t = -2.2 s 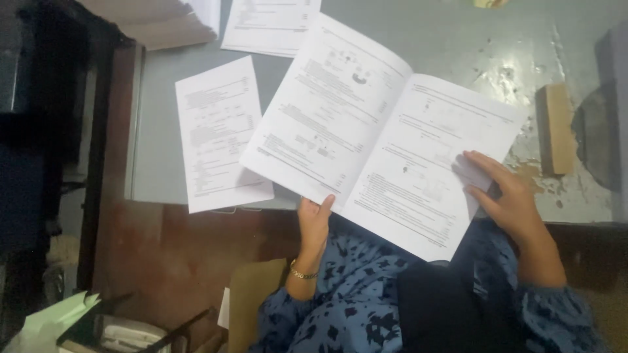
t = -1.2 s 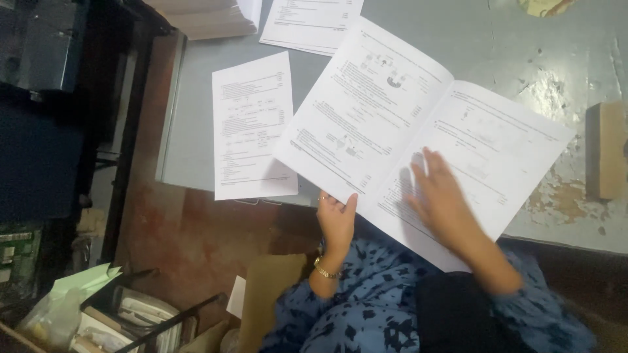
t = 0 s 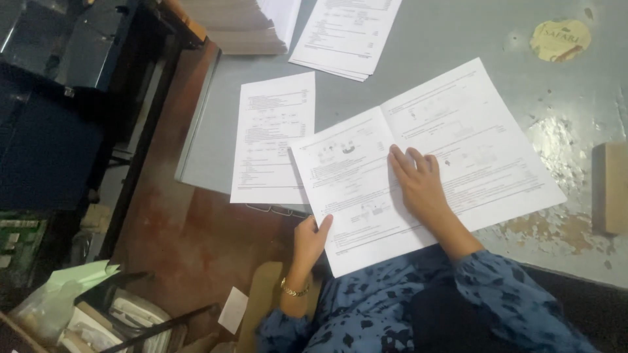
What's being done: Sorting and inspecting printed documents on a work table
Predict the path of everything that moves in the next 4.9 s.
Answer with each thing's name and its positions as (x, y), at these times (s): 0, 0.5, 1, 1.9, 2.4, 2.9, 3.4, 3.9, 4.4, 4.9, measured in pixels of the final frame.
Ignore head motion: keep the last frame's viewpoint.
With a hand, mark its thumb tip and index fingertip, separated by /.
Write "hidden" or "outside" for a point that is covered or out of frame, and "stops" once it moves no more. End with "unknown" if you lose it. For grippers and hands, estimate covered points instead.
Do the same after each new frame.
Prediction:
folded printed sheet: (410, 169) (411, 171) (423, 201) (435, 201) (465, 175) (458, 145) (450, 141) (450, 146) (452, 151) (446, 155)
left hand: (332, 215)/(327, 228) (348, 208)/(346, 229) (373, 263)/(376, 232) (360, 202)/(370, 188) (364, 188)/(362, 181) (368, 181)/(348, 187) (369, 184)/(355, 182) (370, 186)/(344, 170) (407, 222)/(420, 199) (406, 223)/(418, 201)
right hand: (407, 176)/(391, 157) (399, 195)/(390, 183) (472, 245)/(453, 236) (511, 245)/(487, 227) (507, 228)/(520, 238) (498, 210)/(518, 214) (491, 205)/(511, 198) (493, 209)/(544, 177) (494, 213)/(552, 177) (429, 218)/(425, 198)

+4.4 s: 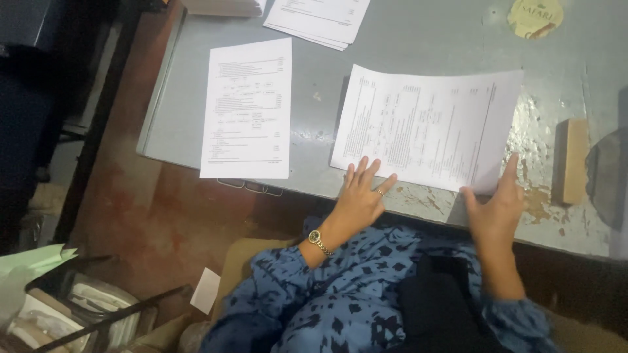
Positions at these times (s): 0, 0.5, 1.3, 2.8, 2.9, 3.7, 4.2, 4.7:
folded printed sheet: (427, 128) (422, 132) (418, 175) (397, 144) (394, 150) (396, 129) (408, 103) (401, 103)
wooden block: (572, 161) (572, 161) (566, 156) (334, 121) (337, 132) (479, 120) (353, 123) (404, 208)
left hand: (382, 200)/(396, 177) (381, 201)/(393, 179) (376, 178)/(360, 181) (351, 174)/(351, 162) (350, 176)/(351, 159) (360, 158)/(347, 132) (350, 113)/(356, 107) (377, 149)/(351, 108)
right hand: (465, 189)/(520, 154) (403, 196)/(400, 176) (540, 170)/(579, 156) (340, 142)/(333, 111) (344, 154)/(339, 127) (485, 129)/(473, 116) (365, 144)/(349, 122) (410, 228)/(387, 204)

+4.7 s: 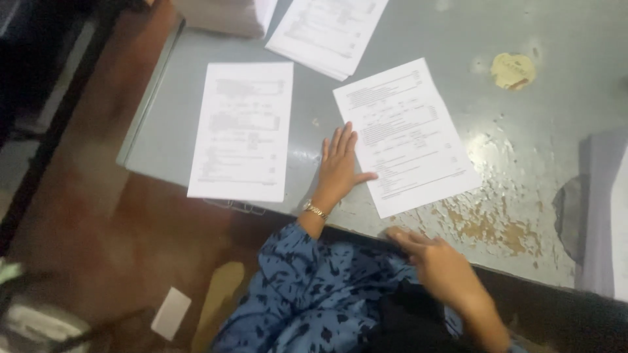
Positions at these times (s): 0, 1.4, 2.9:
folded printed sheet: (404, 136) (407, 158) (430, 218)
wooden block: (407, 239) (416, 93) (515, 153)
left hand: (378, 178)/(355, 135) (363, 166)/(357, 160) (372, 227)/(352, 214)
right hand: (413, 259)/(390, 234) (420, 105)/(412, 92) (499, 270)/(481, 277)

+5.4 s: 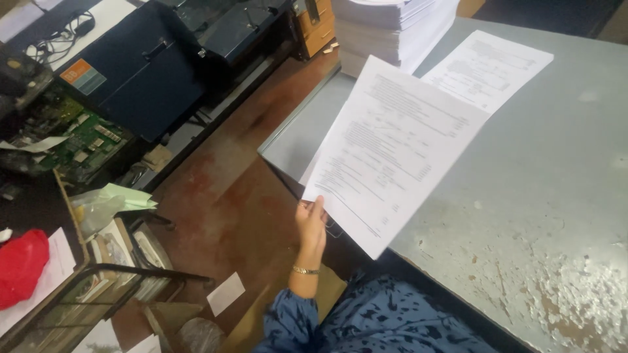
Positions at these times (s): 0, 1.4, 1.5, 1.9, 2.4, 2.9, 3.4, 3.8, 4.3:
folded printed sheet: (391, 152) (503, 237) (501, 237) (501, 238) (498, 239) (498, 242) (491, 244) (487, 240) (488, 241)
folded printed sheet: (307, 176) (307, 176) (307, 176) (357, 156) (357, 146) (409, 159) (408, 162) (390, 149) (399, 153)
left hand: (322, 195)/(314, 196) (334, 191)/(315, 185) (323, 178)/(291, 181) (326, 187)/(313, 185) (313, 195)/(308, 191) (339, 203)/(336, 194) (345, 205)/(342, 195) (347, 205)/(350, 195) (353, 208)/(353, 194)

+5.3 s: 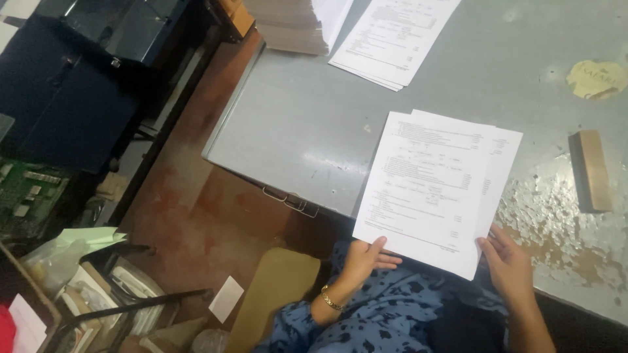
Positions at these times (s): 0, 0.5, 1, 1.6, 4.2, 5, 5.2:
folded printed sheet: (503, 162) (473, 262) (446, 188) (405, 126) hidden hidden hidden
folded printed sheet: (427, 193) (436, 188) (325, 126) (445, 195) hidden hidden hidden
wooden block: (591, 171) (591, 171) (591, 171) (591, 171) (591, 171) (618, 174) outside
folded printed sheet: (396, 31) (396, 31) (396, 31) (396, 31) (396, 31) (403, 6) (407, 30)
left hand: (387, 238)/(380, 249) (382, 234)/(387, 239) (305, 202)/(309, 209) (389, 240)/(398, 266) (408, 83)/(390, 68) (374, 77)/(378, 75) (395, 91)/(394, 86)
right hand: (480, 243)/(487, 221) (481, 241)/(489, 220) (481, 242)/(488, 220) (473, 252)/(488, 224) (613, 243)/outside (606, 188)/(617, 179) (624, 197)/outside

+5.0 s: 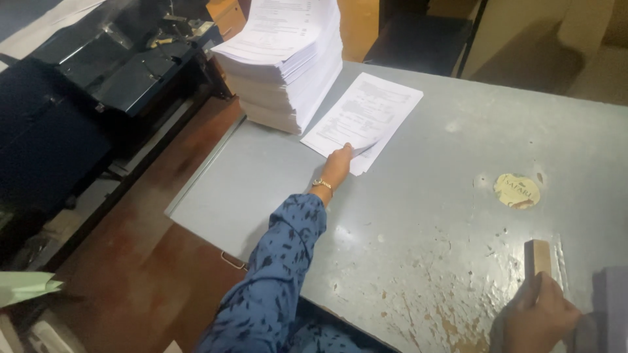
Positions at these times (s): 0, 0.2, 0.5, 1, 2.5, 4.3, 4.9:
wooden block: (539, 270) (554, 281) (557, 293) stops
folded printed sheet: (363, 120) (364, 141) (389, 232) (412, 293) hidden outside (344, 295)
printed sheet with diagrams: hidden hidden hidden hidden (396, 271) (394, 268) (469, 266)
left hand: (344, 156)/(348, 154) (361, 171)/(361, 167) (369, 281)/(376, 266) (382, 343)/(382, 341) (325, 298)/(323, 290) (330, 300)/(330, 289) (296, 261)/(290, 261)
right hand: (531, 280)/(539, 274) (545, 292)/(563, 284) (487, 304)/(492, 291) (468, 320)/(472, 303) (391, 326)/(398, 307) outside/(397, 348) (566, 341)/(586, 337)

